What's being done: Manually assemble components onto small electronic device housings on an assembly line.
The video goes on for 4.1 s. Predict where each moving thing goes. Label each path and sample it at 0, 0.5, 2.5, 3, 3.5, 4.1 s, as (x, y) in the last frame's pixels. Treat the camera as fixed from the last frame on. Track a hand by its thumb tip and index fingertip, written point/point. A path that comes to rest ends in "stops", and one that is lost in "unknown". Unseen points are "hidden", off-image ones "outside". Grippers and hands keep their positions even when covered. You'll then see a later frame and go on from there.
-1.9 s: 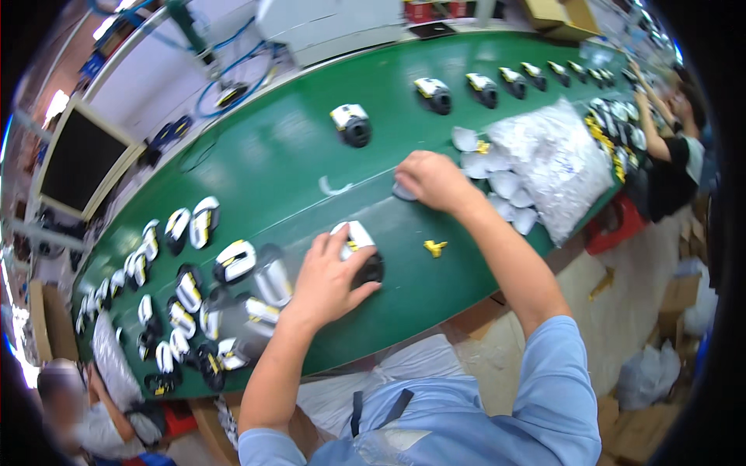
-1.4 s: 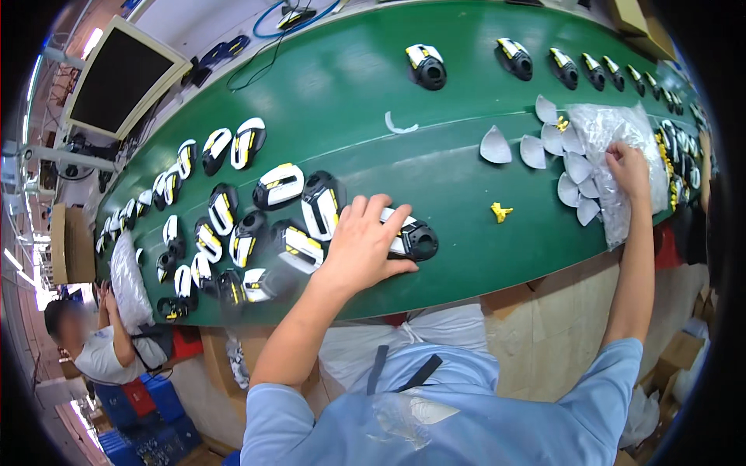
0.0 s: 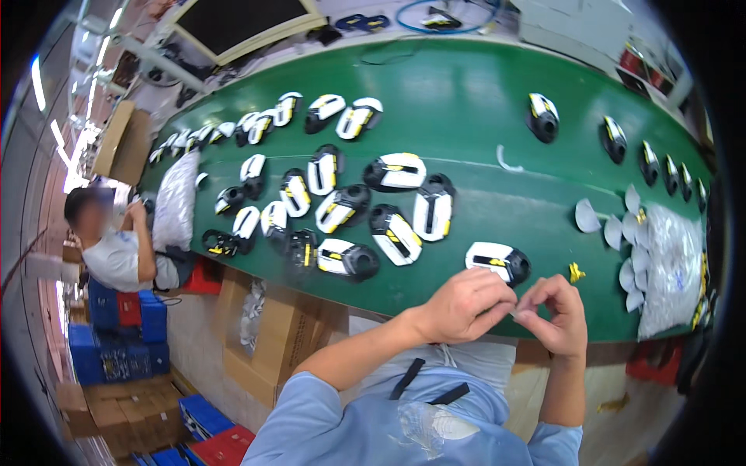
small clear plastic insert: (514, 312) (524, 285) (511, 276) (511, 271) (511, 274) (504, 270)
left hand: (504, 308)/(507, 300) (512, 304)/(518, 293) (493, 289)/(512, 262) (498, 284)/(515, 253) stops
right hand: (512, 316)/(527, 302) (520, 297)/(521, 291) (512, 296)/(515, 276) (499, 303)/(515, 267) (512, 289)/(518, 272) (515, 281)/(515, 271)

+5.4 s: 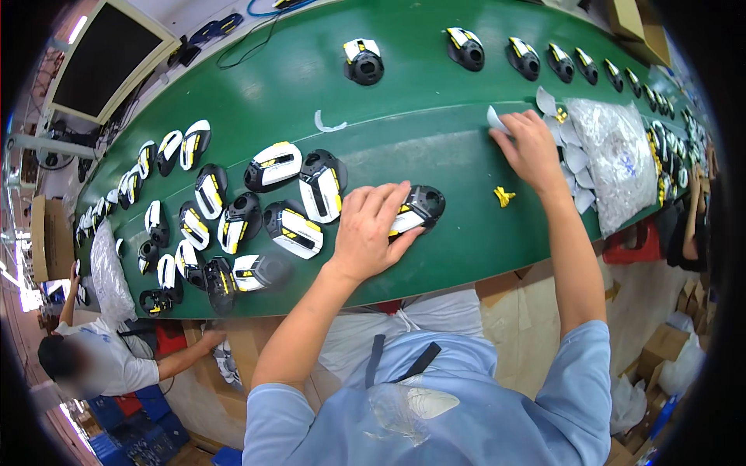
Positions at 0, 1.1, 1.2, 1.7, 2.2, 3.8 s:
white curved plastic cover: (498, 121) (423, 197) (434, 187) (441, 209) (443, 211) hidden
left hand: (413, 227)/(406, 184) (424, 233)/(420, 202) (424, 233)/(423, 199) (421, 236)/(419, 195) (424, 237)/(422, 197) (433, 232)/(422, 197)
right hand: (492, 136)/(500, 120) (425, 216)/(418, 176) (435, 208)/(427, 163) (445, 231)/(442, 196) (457, 228)/(451, 200) (451, 170)/(453, 205)

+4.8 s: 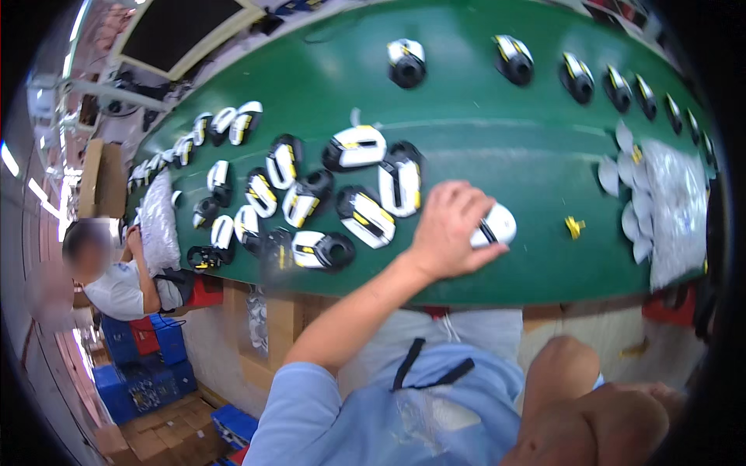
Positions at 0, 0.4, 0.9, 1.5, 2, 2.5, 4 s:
black, white and yellow mouse housing: (483, 226) (395, 94) (289, 93) stops
black, white and yellow mouse housing: (400, 179) (400, 179) (400, 179) (472, 226) (498, 224) (497, 227) (487, 232)
white curved plastic cover: (500, 224) (408, 80) (301, 78) stops
left hand: (484, 241)/(472, 198) (414, 98)/(382, 65) (373, 163)/(347, 150) (469, 243)/(475, 198) (504, 245)/(505, 201) (515, 247)/(510, 199) (499, 254)/(494, 200)
right hand: outside/(515, 437) (537, 439)/(525, 429) (597, 354)/(598, 355) (661, 194)/(662, 191) (674, 181)/(676, 175) (688, 191)/(686, 178) (512, 238)/(515, 225)

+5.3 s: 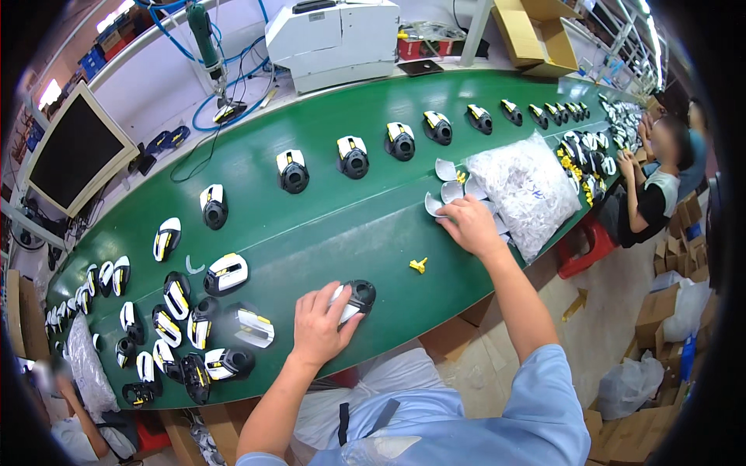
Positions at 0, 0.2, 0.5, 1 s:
white curved plastic cover: (435, 206) (406, 224) (360, 284) (368, 289)
right hand: (441, 221)/(442, 213) (417, 237)/(414, 235) (378, 293)/(382, 289) (383, 305)/(367, 274)

